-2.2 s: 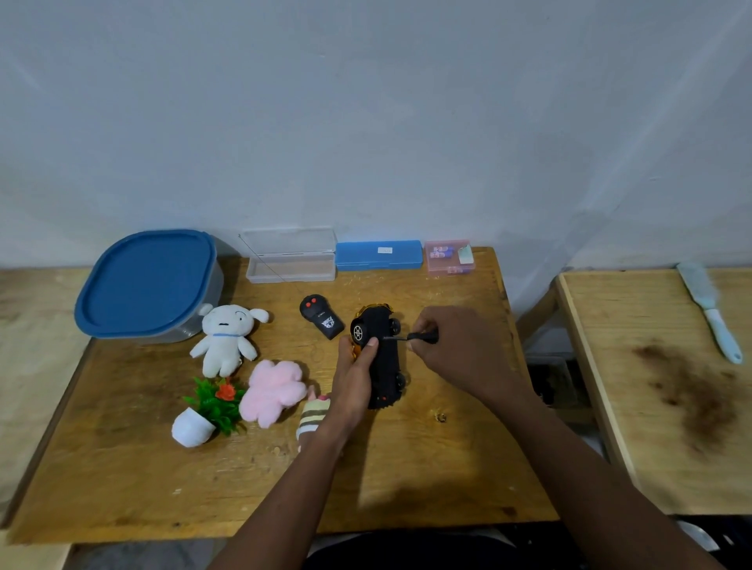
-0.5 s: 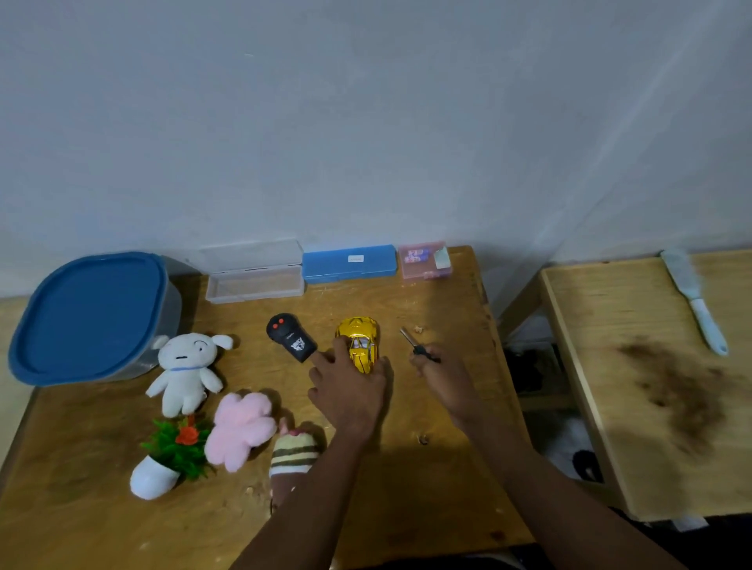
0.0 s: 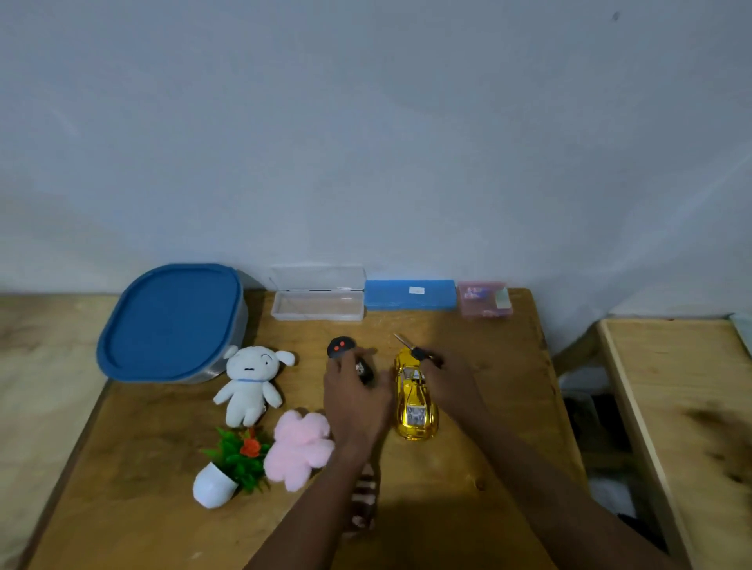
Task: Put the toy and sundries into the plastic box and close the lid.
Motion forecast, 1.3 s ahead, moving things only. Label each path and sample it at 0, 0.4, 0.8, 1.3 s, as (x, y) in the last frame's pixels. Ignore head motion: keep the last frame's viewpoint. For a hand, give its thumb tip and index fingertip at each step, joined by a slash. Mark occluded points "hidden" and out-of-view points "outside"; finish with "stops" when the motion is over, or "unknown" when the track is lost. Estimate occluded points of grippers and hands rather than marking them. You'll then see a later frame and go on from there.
black-handled screwdriver: (417, 351) (339, 304) (317, 301) (320, 301)
left hand: (386, 370)/(369, 353) (286, 330)/(268, 297) (303, 313)/(273, 270) (292, 318)/(282, 274)
right hand: (425, 363)/(409, 356) (346, 308)/(345, 300) (330, 306)/(326, 295) (352, 285)/(356, 273)

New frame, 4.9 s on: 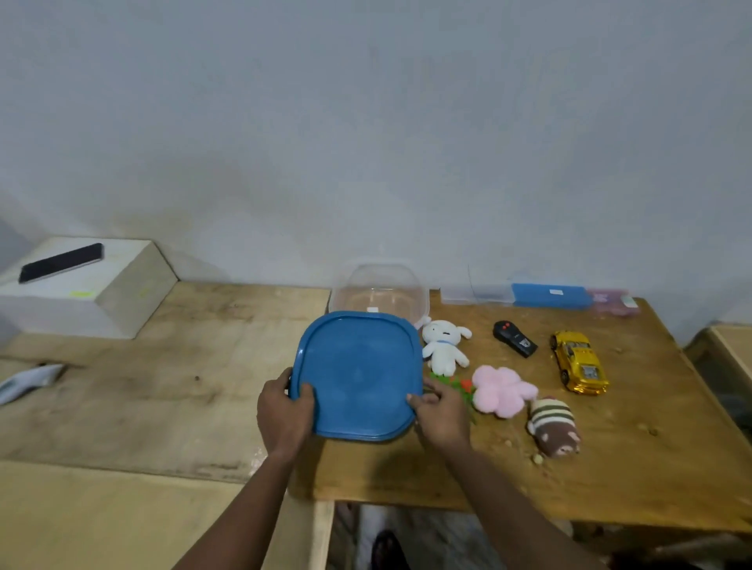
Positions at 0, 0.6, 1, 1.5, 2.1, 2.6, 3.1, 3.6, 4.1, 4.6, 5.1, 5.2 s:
blue plastic lid: (357, 376) (350, 415) stops
white plush dog: (443, 346) (443, 346) (443, 346) (444, 340) (452, 341) (414, 296) (368, 291) (364, 296) stops
black remote control: (515, 337) (515, 337) (515, 337) (508, 335) (503, 330) (461, 280) (401, 286) stops
small artificial plant in white pot: (458, 391) (458, 391) (458, 391) (458, 391) (458, 391) (458, 391) (458, 391) (458, 391) (458, 391) (460, 405) (455, 393) (443, 377)
pink flower plush: (502, 391) (502, 391) (502, 391) (502, 391) (502, 391) (502, 391) (502, 391) (502, 391) (502, 391) (502, 391) (497, 380) (497, 367)
left hand: (306, 384)/(300, 373) (323, 432)/(299, 410) (410, 366)/(403, 358) (463, 342)/(432, 338) (464, 345)/(456, 344) (435, 298)/(420, 297) (363, 296)/(358, 297) (364, 304)/(353, 293) (436, 349)/(422, 333) (474, 426)/(456, 382) (470, 411)/(451, 386) (460, 394)/(438, 370)
right hand: (406, 396)/(417, 381) (392, 433)/(399, 439) (438, 361)/(438, 350) (508, 343)/(511, 333) (504, 335)/(513, 319) (473, 283)/(470, 261) (406, 278)/(404, 273) (404, 282)/(402, 277) (469, 331)/(470, 312) (511, 444)/(503, 387) (517, 398)/(506, 388) (512, 385)/(503, 376)

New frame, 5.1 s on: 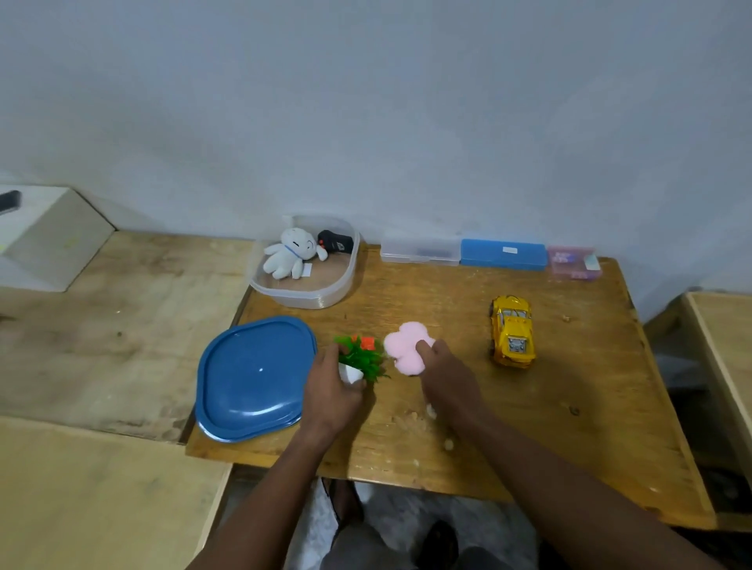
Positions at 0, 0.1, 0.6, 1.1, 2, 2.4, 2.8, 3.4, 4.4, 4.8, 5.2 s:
blue plastic lid: (257, 377) (257, 377) (257, 377) (257, 377) (257, 377) (257, 377) (257, 377) (255, 377) (255, 328) (286, 279) (297, 264)
small artificial plant in white pot: (357, 362) (345, 345) (359, 339) (360, 364) (285, 253) (281, 257) (268, 262) (268, 262) (268, 262) hidden hidden
pink flower plush: (410, 348) (413, 334) (408, 335) (416, 363) (311, 241) (311, 245) (313, 252) (313, 252) (313, 252) hidden hidden
brown striped cake plush: (451, 404) (451, 404) (451, 404) (432, 411) (322, 287) (315, 287) (309, 276) (309, 276) (309, 276) hidden hidden
left hand: (366, 382)/(349, 355) (356, 364)/(336, 338) (367, 357)/(351, 331) (370, 383)/(350, 358) (287, 265)/(285, 248) (285, 270)/(284, 259) (245, 318)/(235, 305) (225, 397)/(200, 381) (200, 344)/(186, 322) (230, 281)/(225, 263) (248, 257)/(243, 246)
right hand: (427, 369)/(418, 356) (424, 355)/(418, 343) (416, 360)/(422, 342) (416, 387)/(427, 361) (312, 244)/(318, 250) (306, 255)/(317, 254) (307, 302)/(313, 300) (303, 373)/(298, 370) (306, 333)/(311, 326) (328, 287)/(336, 288) (339, 257)/(337, 261)

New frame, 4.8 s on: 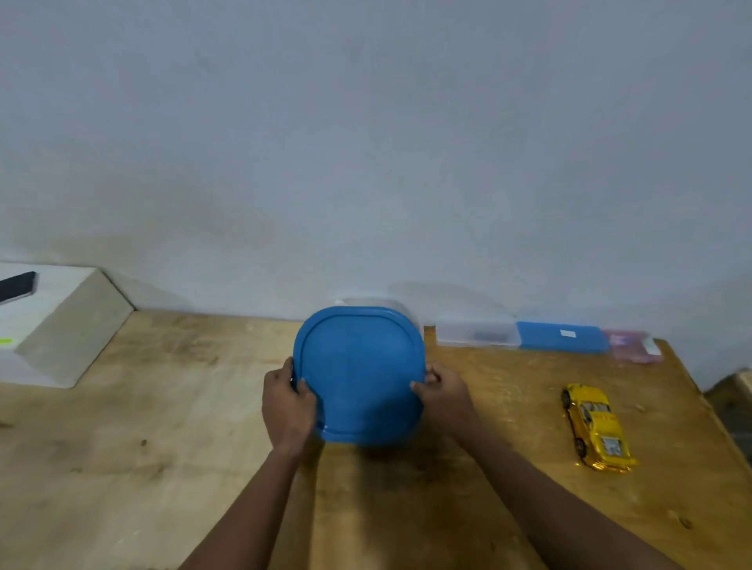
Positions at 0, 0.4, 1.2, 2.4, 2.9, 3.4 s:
blue plastic lid: (360, 375) (365, 356) (366, 345) stops
left hand: (299, 379)/(290, 357) (312, 349)/(303, 335) (317, 330)/(311, 323) (316, 319)/(322, 337) (327, 300)/(325, 318) (310, 342)/(318, 359)
right hand: (411, 386)/(419, 386) (416, 351)/(412, 354) (415, 338)/(416, 324) (419, 324)/(416, 339) (414, 302)/(417, 320) (414, 338)/(417, 359)

